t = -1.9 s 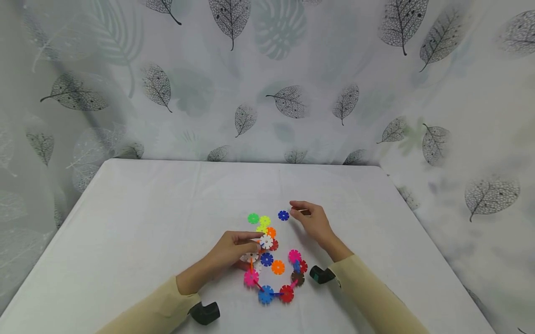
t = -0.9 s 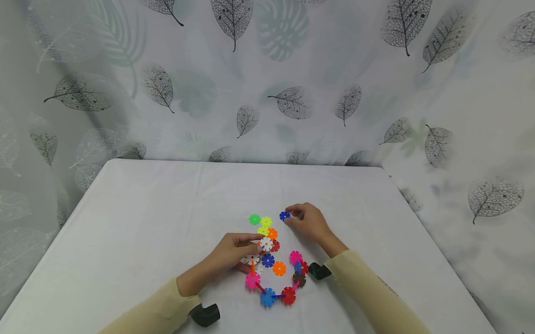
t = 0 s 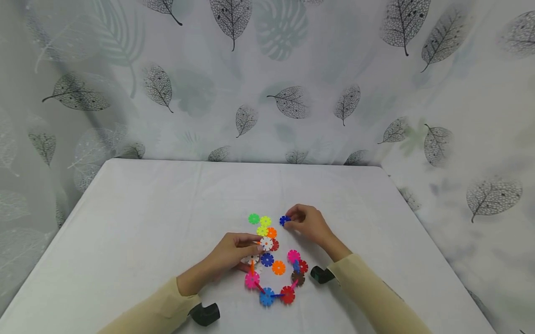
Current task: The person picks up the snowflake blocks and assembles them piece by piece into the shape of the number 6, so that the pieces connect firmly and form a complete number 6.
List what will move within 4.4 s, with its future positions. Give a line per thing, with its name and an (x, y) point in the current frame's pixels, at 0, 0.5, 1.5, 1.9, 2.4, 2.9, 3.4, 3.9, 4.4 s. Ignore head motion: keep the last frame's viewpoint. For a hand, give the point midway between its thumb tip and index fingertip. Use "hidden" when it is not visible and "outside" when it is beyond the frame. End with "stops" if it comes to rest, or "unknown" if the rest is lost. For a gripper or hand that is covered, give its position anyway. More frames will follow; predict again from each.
multicolored snowflake block assembly: (274, 275) (274, 274) (276, 274) (277, 275) (274, 273) (265, 270) stops
dark blue snowflake block: (284, 221) (280, 232) (276, 243) (276, 243) (274, 244) (266, 242) stops
left hand: (266, 244) (264, 242) (266, 244) (267, 245) (263, 243) (255, 239) (255, 241) (256, 243) (258, 247)
right hand: (288, 221) (284, 235) (280, 248) (280, 248) (295, 228) (311, 230) (308, 253) (303, 266) (307, 264)

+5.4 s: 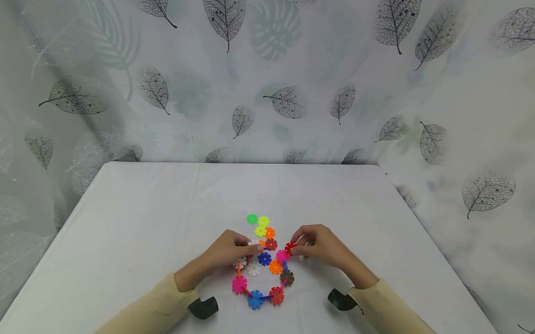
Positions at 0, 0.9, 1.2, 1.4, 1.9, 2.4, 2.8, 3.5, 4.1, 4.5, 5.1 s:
red snowflake block: (290, 248) (271, 245) (271, 244) (270, 245) (268, 244) (267, 241) (263, 241) stops
left hand: (259, 254) (259, 250) (260, 249) (260, 250) (260, 249) (262, 243) stops
right hand: (294, 248) (277, 241) (276, 241) (275, 242) (271, 242) (271, 239) (271, 237) (278, 225) (273, 228) (271, 232) (279, 233)

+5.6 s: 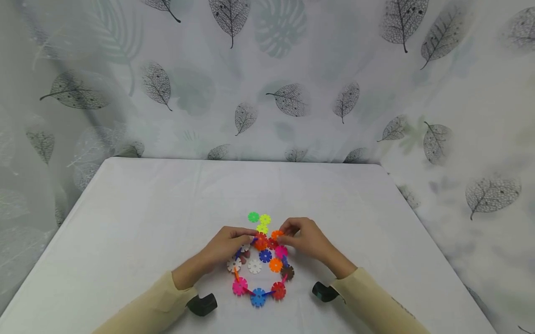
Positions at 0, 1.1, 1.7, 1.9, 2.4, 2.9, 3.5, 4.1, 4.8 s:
orange snowflake block: (277, 237) (274, 241) (273, 240) (273, 242) (269, 242) (265, 240) (267, 242) (270, 243) (271, 245)
right hand: (280, 238) (278, 243) (278, 244) (278, 246) (274, 245) (271, 243) (278, 250) (283, 254) (281, 253)

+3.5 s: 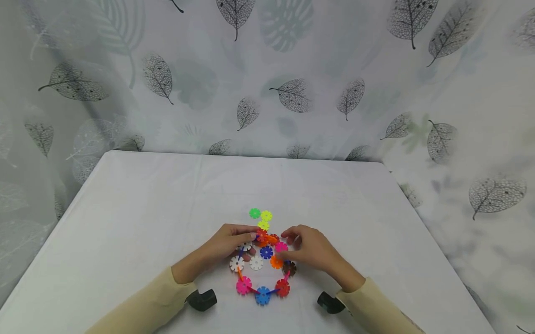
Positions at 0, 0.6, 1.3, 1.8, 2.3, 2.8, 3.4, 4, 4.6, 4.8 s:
multicolored snowflake block assembly: (262, 266) (264, 266) (264, 267) (265, 268) (264, 267) (264, 273) (265, 282) (265, 286) (263, 294) (263, 296)
dark blue snowflake block: hidden hidden hidden hidden hidden (264, 247) (273, 253) (273, 257) (272, 268) (273, 270)
red snowflake block: (262, 236) (263, 236) (264, 238) (265, 239) (265, 239) (274, 248) (281, 255) (281, 260) (282, 273) (282, 276)
orange snowflake block: (270, 239) (272, 240) (274, 242) (274, 243) (274, 243) (281, 256) (285, 264) hidden hidden hidden
left hand: (261, 234) (262, 235) (263, 238) (265, 240) (265, 239) (264, 240) (270, 249) stops
right hand: (280, 247) (285, 251) (283, 251) (284, 251) (283, 251) (287, 261) (291, 272) (284, 267) (283, 277) (283, 280)

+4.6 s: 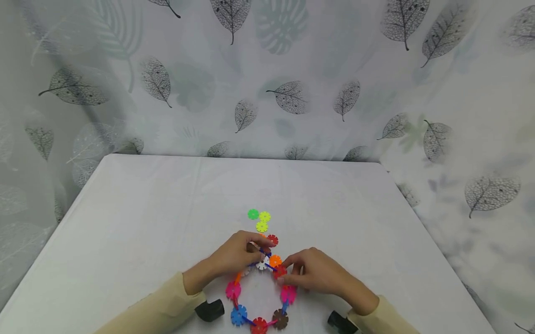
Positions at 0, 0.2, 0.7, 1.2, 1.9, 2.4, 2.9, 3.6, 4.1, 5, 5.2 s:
multicolored snowflake block assembly: (261, 294) (261, 296) (258, 300) (256, 300) (256, 300) (255, 302) (254, 302) (254, 301) (257, 295) stops
dark blue snowflake block: (270, 268) (271, 270) (271, 276) (271, 273) (276, 282) (277, 284) (275, 285) (276, 285) (279, 280) stops
red snowflake block: (280, 273) (280, 275) (279, 284) (279, 280) (283, 293) (282, 295) (281, 298) (282, 298) (283, 292) stops
orange snowflake block: hidden hidden (282, 294) (282, 291) (283, 306) (281, 307) (279, 311) (280, 311) (282, 304) stops
left hand: (271, 253) (270, 251) (254, 253) (247, 275) (255, 271) (251, 276) (251, 274) (250, 272) (255, 263) stops
right hand: (281, 276) (281, 280) (280, 283) (283, 280) (286, 291) (286, 292) (285, 270) (280, 259) (277, 250) (273, 256) (273, 256)

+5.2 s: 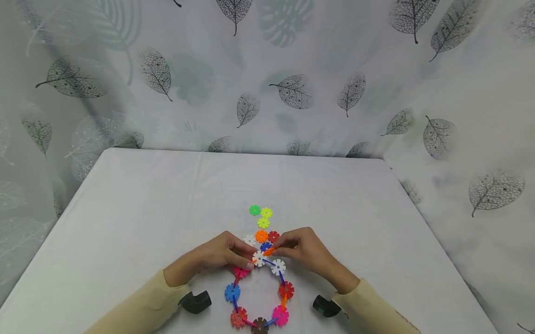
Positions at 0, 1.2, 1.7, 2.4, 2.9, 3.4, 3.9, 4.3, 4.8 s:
right hand: (274, 253) (277, 248) (291, 205) (277, 231) (279, 237) (276, 241) (276, 242) (276, 245) (274, 246)

